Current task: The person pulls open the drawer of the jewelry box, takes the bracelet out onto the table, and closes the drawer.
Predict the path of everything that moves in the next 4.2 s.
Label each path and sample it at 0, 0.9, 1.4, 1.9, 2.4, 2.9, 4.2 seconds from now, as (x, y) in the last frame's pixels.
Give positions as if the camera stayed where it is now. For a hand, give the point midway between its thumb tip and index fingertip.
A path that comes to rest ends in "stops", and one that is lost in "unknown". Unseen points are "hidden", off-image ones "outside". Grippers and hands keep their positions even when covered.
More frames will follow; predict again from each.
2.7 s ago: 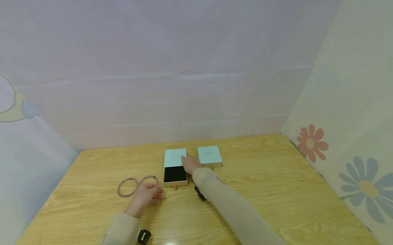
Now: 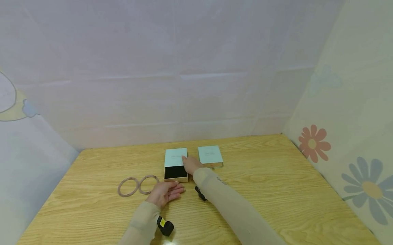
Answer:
left hand: (181, 183) (181, 180) (181, 180) (181, 178) (181, 177) stops

